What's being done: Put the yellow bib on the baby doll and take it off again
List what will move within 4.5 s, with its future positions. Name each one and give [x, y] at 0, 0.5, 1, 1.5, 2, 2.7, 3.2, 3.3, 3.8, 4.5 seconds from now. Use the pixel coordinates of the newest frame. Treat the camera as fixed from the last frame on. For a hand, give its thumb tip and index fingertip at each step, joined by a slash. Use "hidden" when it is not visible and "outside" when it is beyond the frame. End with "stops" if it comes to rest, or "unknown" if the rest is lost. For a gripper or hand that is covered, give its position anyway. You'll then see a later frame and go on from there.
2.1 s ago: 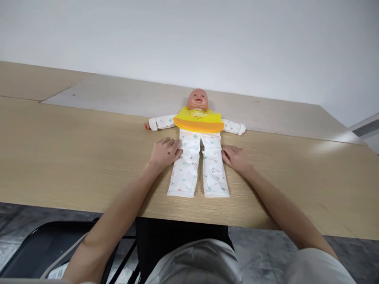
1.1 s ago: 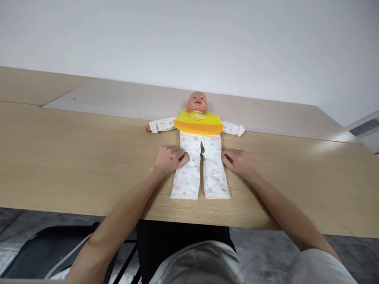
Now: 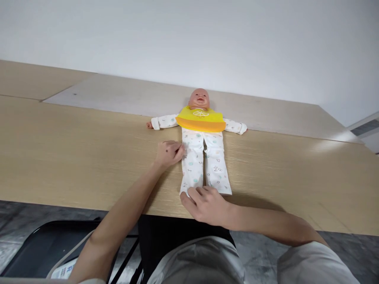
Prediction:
right hand: [191, 199]/[185, 195] [181, 193]/[177, 189] [181, 194]/[181, 197] [184, 200]/[182, 201] [220, 195]/[214, 191] [203, 195]/[201, 190] [208, 199]/[211, 197] [216, 198]/[222, 198] [228, 191]/[230, 193] [229, 195]/[231, 198]

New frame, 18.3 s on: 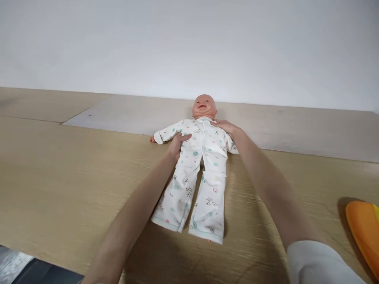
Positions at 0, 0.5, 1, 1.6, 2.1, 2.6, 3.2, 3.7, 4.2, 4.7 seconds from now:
left hand: [193, 135]/[190, 131] [193, 138]/[186, 132] [192, 140]/[188, 135] [191, 142]/[184, 137] [187, 142]/[184, 138] [174, 155]/[174, 150] [174, 167]/[177, 164] [175, 167]/[178, 164] [177, 169]/[181, 163] [176, 166]/[177, 168]

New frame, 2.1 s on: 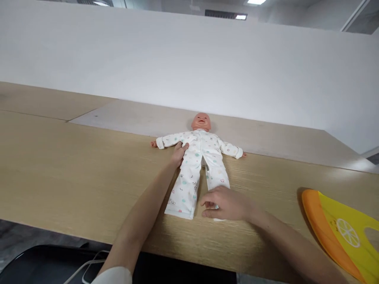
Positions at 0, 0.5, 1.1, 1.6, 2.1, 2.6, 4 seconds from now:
left hand: [189, 144]/[185, 141] [177, 154]/[177, 150] [177, 163]/[180, 161] [178, 164]/[181, 162] [181, 165]/[184, 160] [180, 162]/[181, 163] [181, 164]/[182, 165]
right hand: [200, 217]/[201, 211] [190, 218]/[188, 214] outside outside outside [273, 221]/[272, 223] [246, 151]/[244, 148]

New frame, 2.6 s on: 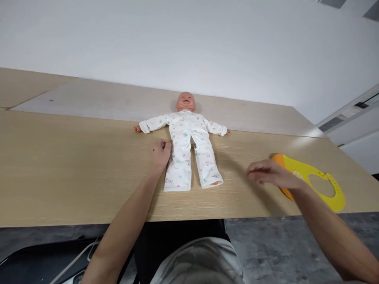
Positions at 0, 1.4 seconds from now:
right hand: [250, 178]/[249, 180] [229, 128]/[228, 126]

